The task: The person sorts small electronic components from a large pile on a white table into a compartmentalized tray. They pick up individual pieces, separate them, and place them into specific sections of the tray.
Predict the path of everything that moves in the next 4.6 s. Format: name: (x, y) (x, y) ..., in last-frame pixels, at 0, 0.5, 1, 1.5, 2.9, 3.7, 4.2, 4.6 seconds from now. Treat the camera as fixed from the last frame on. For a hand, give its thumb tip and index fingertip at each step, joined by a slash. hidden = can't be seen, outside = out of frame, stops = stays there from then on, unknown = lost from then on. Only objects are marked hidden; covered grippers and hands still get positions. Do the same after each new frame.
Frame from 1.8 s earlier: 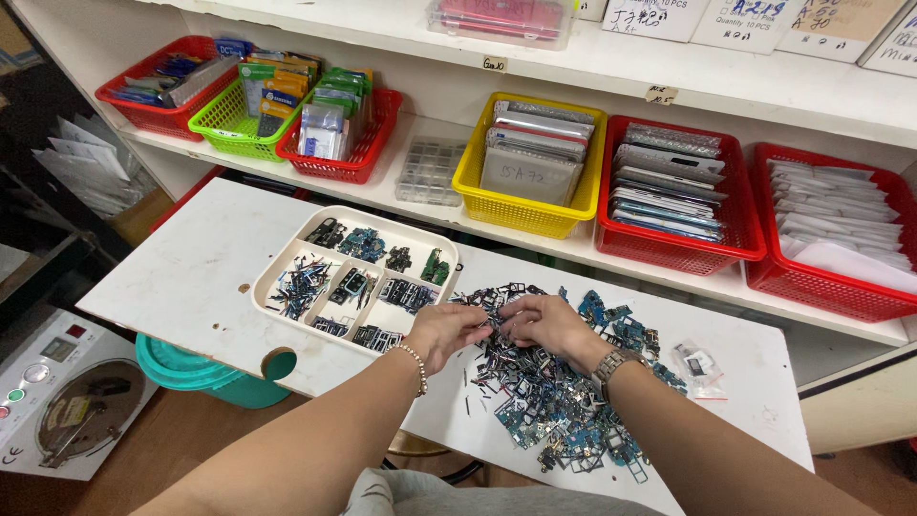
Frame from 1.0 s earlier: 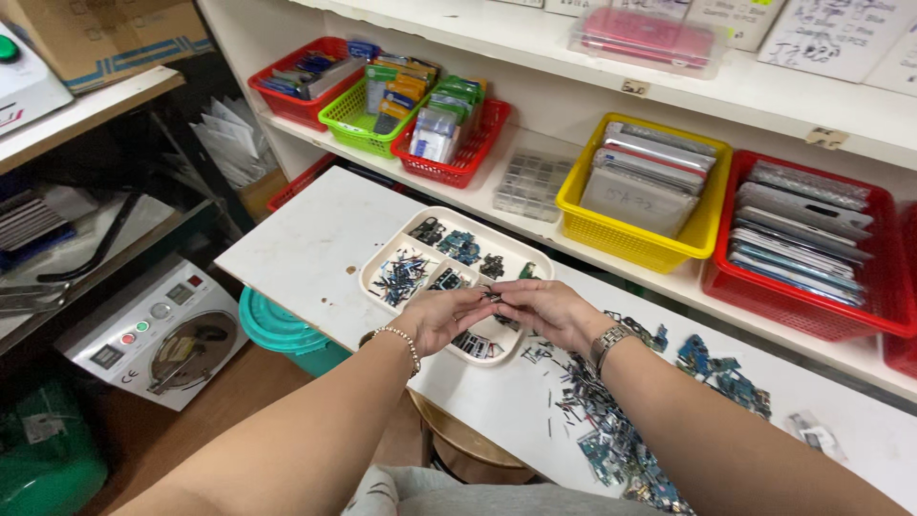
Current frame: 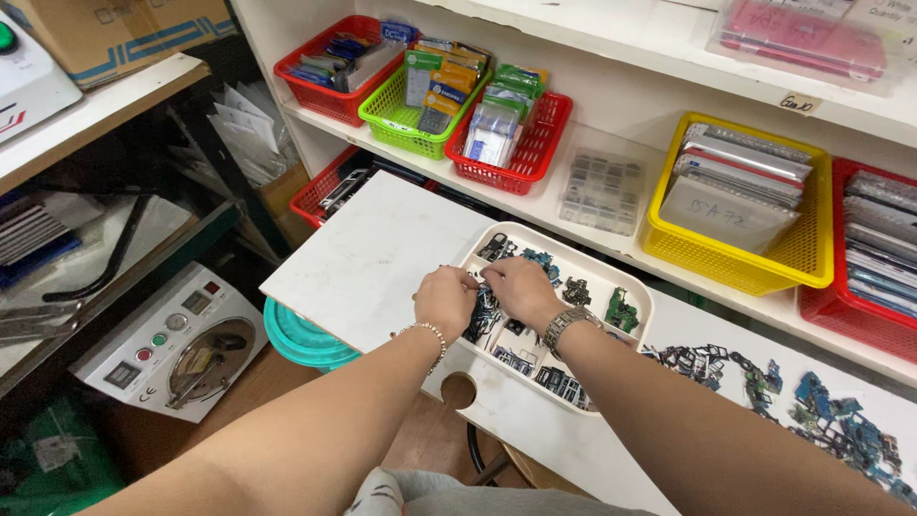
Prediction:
silver and black SIM card tray: hidden hidden hidden hidden (720, 363) (613, 343) (612, 343) hidden
left hand: (469, 291)/(472, 286) (539, 295)/(532, 290) (653, 364)/(656, 361) (700, 420)/(696, 413) (698, 368)/(697, 368) (581, 339)/(578, 343) (585, 335)/(585, 352) (683, 345)/(681, 358)
right hand: (487, 274)/(484, 273) (542, 285)/(531, 290) (689, 377)/(676, 369) (761, 444)/(766, 435) (764, 372)/(744, 361) (637, 350)/(616, 326) (635, 347)/(618, 338) (738, 381)/(722, 374)

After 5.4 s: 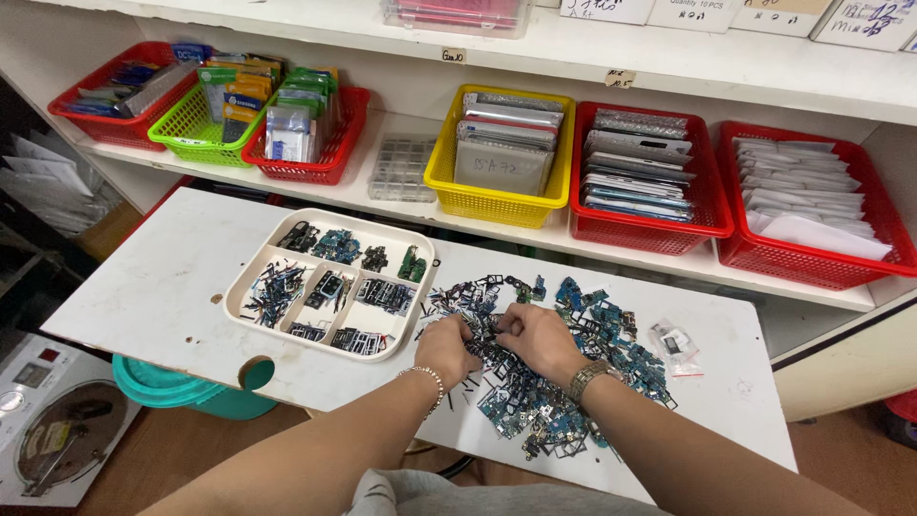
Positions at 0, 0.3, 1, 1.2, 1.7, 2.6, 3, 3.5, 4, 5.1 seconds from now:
small dark metal SIM tray frame: hidden (510, 304) (501, 299) (502, 299) (495, 315) (377, 343) hidden hidden hidden hidden
left hand: (475, 368)/(465, 341) (476, 347)/(471, 334) (484, 298)/(487, 294) (489, 302)/(492, 293) (485, 308)/(479, 303) (344, 346)/(368, 327) (357, 345)/(384, 335) (347, 336)/(364, 318) (323, 327)/(334, 323) (278, 317)/(299, 313)
right hand: (499, 342)/(506, 331) (516, 315)/(516, 310) (519, 300)/(511, 293) (518, 298)/(509, 296) (515, 294)/(503, 294) (388, 335)/(394, 332) (396, 335)/(400, 340) (401, 284)/(406, 289) (375, 320)/(378, 310) (353, 319)/(359, 307)

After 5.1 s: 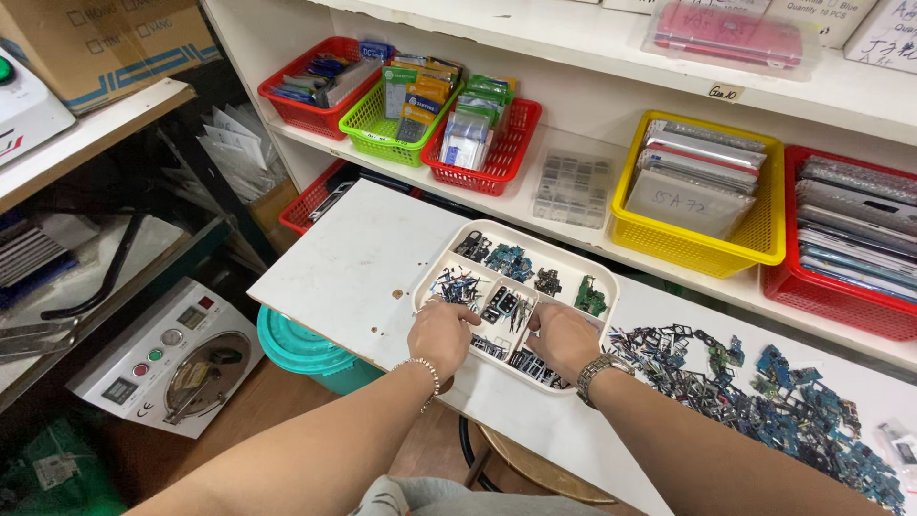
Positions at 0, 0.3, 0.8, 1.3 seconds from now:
left hand: (460, 326)/(477, 325) (471, 343)/(487, 340) (477, 338)/(487, 336) (590, 340)/(591, 337)
right hand: (531, 343)/(537, 331) (532, 345)/(539, 336) (503, 353)/(512, 351) (630, 335)/(632, 337)

